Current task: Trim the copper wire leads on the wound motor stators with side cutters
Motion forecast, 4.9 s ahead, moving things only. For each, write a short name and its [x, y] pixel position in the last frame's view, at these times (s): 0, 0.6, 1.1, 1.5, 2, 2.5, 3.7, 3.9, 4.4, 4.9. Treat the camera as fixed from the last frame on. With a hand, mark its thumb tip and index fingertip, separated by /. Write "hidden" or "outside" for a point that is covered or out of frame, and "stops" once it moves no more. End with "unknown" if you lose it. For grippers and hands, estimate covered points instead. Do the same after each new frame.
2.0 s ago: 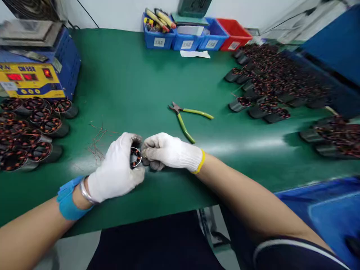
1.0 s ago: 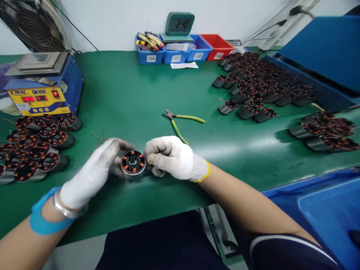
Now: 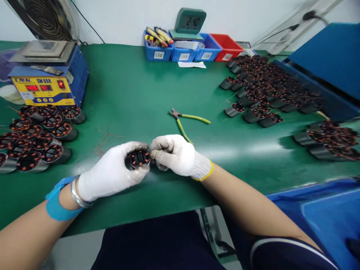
green-handled side cutters: [183, 120] [183, 120] [182, 122] [171, 123] [153, 155] [155, 157] [152, 134] [159, 129] [157, 129] [161, 126]
copper-wound motor stator: [138, 158] [132, 154] [122, 147] [122, 152] [124, 152] [124, 152] [139, 151] [145, 143] [142, 147] [143, 139]
left hand: [146, 166]/[148, 153] [139, 157]/[137, 148] [130, 149]/[130, 149] [132, 141]/[131, 145] [131, 142]/[131, 145] [130, 143]/[131, 146] [131, 156]/[129, 159] [117, 151]/[116, 147] [131, 152]/[121, 154] unknown
right hand: [149, 157]/[152, 159] [156, 146]/[152, 147] [183, 136]/[190, 112] [176, 130]/[180, 124] [152, 175]/[153, 165] [155, 176]/[154, 165] [139, 152]/[146, 142] [142, 147]/[151, 136] [139, 151]/[150, 139] [142, 141]/[152, 133]

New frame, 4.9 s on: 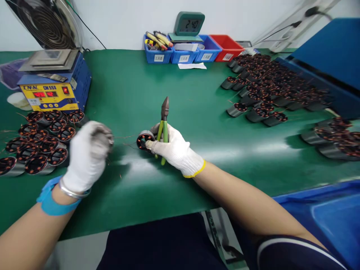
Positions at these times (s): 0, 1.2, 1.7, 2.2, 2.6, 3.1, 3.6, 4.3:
green-handled side cutters: [163, 127] [159, 141] [132, 171] [128, 172] [143, 165] [163, 134] [149, 133] [148, 130]
copper-wound motor stator: [146, 141] [133, 153] [133, 151] [131, 153] [133, 153] stops
right hand: [144, 143]/[155, 135] [146, 156]/[149, 143] [142, 175]/[128, 158] [139, 177]/[125, 160] [148, 168]/[135, 149] [168, 135]/[163, 127] [162, 131]/[156, 124] [157, 125]/[159, 126]

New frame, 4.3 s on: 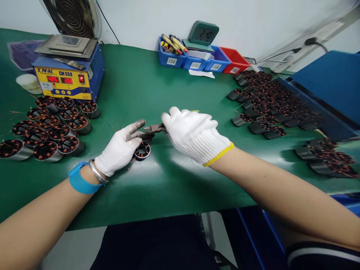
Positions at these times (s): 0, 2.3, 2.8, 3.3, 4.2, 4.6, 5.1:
green-handled side cutters: [161, 128] [241, 108] [238, 108] [204, 111] [200, 128] stops
copper-wound motor stator: [142, 150] [238, 120] stops
copper-wound motor stator: [71, 146] [71, 146] [71, 146] [101, 145] [149, 143] [148, 143] [152, 145]
left hand: [146, 138]/[143, 121] [224, 102]/[219, 88] [184, 105]/[162, 93] [100, 153]/[73, 138] [160, 162]/[144, 131] [156, 145]/[140, 116] [156, 150]/[144, 117]
right hand: [171, 125]/[171, 126] [237, 102]/[238, 98] [246, 102]/[244, 96] [199, 113]/[199, 108] [169, 137]/[166, 140] [152, 136]/[155, 138] [157, 136]/[156, 138]

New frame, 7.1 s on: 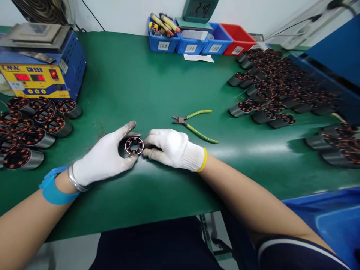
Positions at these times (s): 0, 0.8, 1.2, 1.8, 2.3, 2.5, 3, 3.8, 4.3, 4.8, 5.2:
copper-wound motor stator: [133, 146] [137, 151] [137, 152] [137, 153] [141, 152] [141, 152] [141, 155] [137, 153] [140, 151] [139, 156] [138, 156]
left hand: [136, 155]/[136, 122] [141, 156]/[144, 145] [140, 157]/[144, 149] [143, 155]/[143, 148] [146, 153]/[144, 152] [143, 152]/[144, 153] [142, 153]/[146, 152] [140, 162]/[144, 139] [143, 152]/[142, 147] [125, 138]/[132, 156] [126, 153]/[118, 167]
right hand: [142, 153]/[144, 147] [150, 152]/[154, 145] [152, 149]/[159, 157] [156, 156]/[165, 158] [161, 148]/[170, 153] [154, 130]/[161, 136] [141, 157]/[151, 158] [141, 157]/[146, 161] [153, 152]/[153, 155] [154, 155]/[153, 156] [154, 149]/[152, 151]

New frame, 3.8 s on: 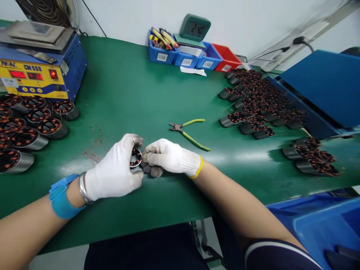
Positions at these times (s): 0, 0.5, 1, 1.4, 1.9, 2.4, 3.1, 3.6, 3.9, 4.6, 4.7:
green-handled side cutters: [187, 131] [187, 131] [187, 131] [187, 131] [187, 131] [187, 131] [187, 131] [172, 138] [163, 142] [161, 132] [151, 149]
copper-wound motor stator: [136, 157] [140, 156] [140, 162] [139, 161] [139, 157] [137, 158] [132, 156] [124, 154] [123, 155] [122, 159] [123, 159]
left hand: [139, 167]/[143, 144] [143, 158]/[141, 152] [127, 143]/[132, 161] [130, 158]/[121, 173] [115, 130]/[116, 146] [145, 169]/[140, 145] [140, 164]/[136, 146] [132, 154]/[127, 157] [132, 149]/[130, 154] [132, 143]/[130, 145] [131, 143]/[130, 146]
right hand: [141, 163]/[145, 166] [153, 158]/[153, 160] [155, 161]/[154, 162] [155, 155]/[153, 156] [156, 158]/[152, 159] [153, 156]/[151, 157] [161, 145]/[155, 142] [170, 148]/[173, 140] [159, 158]/[170, 124] [165, 140]/[159, 123] [159, 153]/[153, 134]

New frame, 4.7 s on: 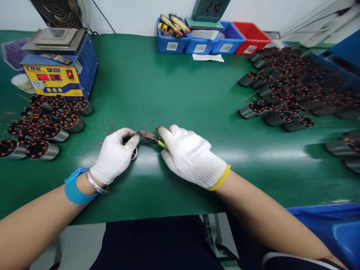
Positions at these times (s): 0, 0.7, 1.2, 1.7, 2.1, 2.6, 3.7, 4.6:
green-handled side cutters: [159, 141] [153, 142] [160, 141] [158, 136] [161, 136] [165, 131] [172, 134] [141, 169]
copper-wound motor stator: [132, 151] [132, 150] [133, 148] [146, 151] [147, 149] [150, 142] [150, 137] [136, 152]
left hand: [139, 135]/[139, 139] [139, 138]/[141, 142] [140, 154]/[128, 148] [143, 154]/[151, 139] [140, 150]/[144, 141] [141, 151]/[132, 157] [80, 110]/[95, 122] [142, 135]/[139, 141]
right hand: [167, 145]/[162, 127] [159, 148]/[156, 135] [164, 146]/[164, 141] [146, 154]/[147, 146] [148, 153]/[152, 146] [146, 150]/[149, 136] [146, 138]/[153, 128] [145, 173]/[137, 159]

